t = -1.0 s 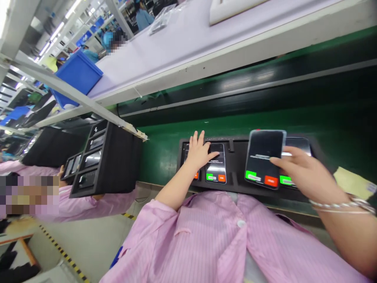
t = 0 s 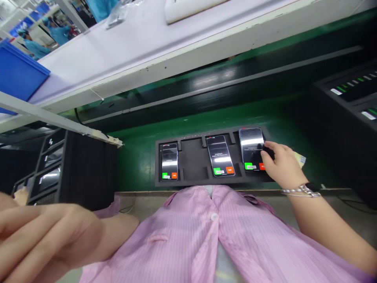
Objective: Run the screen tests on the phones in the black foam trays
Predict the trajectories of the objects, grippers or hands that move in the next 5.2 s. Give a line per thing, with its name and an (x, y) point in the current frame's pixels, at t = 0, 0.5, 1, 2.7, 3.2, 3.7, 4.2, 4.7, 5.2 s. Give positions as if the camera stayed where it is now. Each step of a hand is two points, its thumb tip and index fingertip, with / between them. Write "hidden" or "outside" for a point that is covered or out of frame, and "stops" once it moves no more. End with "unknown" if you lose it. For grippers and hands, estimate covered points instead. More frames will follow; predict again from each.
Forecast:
black smartphone: (253, 149) (249, 150) (245, 153) stops
yellow paper with handwriting: (299, 160) (299, 160) (299, 160) hidden hidden (216, 169) (215, 169) (207, 178) (204, 176)
right hand: (262, 151)/(261, 145) (253, 150)/(258, 142) (224, 179)/(224, 163) unknown

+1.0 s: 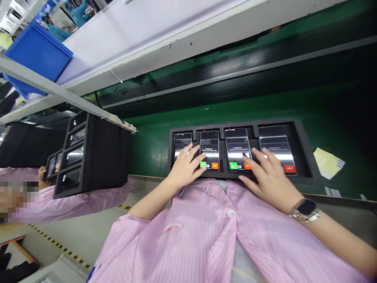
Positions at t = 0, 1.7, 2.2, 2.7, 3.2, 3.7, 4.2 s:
yellow paper with handwriting: (328, 163) hidden hidden (235, 162) (232, 163) (226, 170) (222, 168)
left hand: (205, 167)/(205, 154) (183, 171)/(176, 161) (191, 176)/(186, 163) (186, 170)/(182, 158) (185, 165)/(173, 150) (208, 180)/(218, 166) (221, 176)/(226, 172)

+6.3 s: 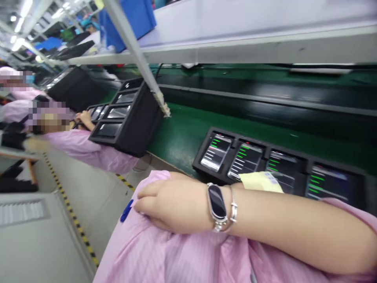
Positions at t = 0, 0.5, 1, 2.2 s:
pale pink pen: hidden (371, 182) outside outside
right hand: (145, 218)/(141, 217) outside outside outside

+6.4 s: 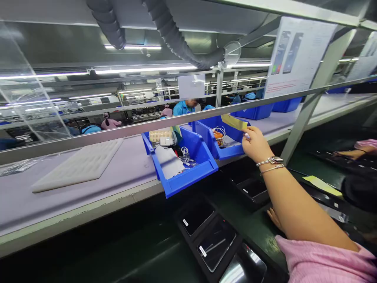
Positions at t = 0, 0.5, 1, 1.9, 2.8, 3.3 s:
pale pink pen: (247, 136) (242, 163) (215, 276) outside outside outside
yellow-brown sheet: (234, 122) (226, 131) (226, 131) hidden hidden hidden
right hand: (244, 137)/(240, 131) (238, 160)/(233, 153) (228, 266)/(197, 237) outside outside outside

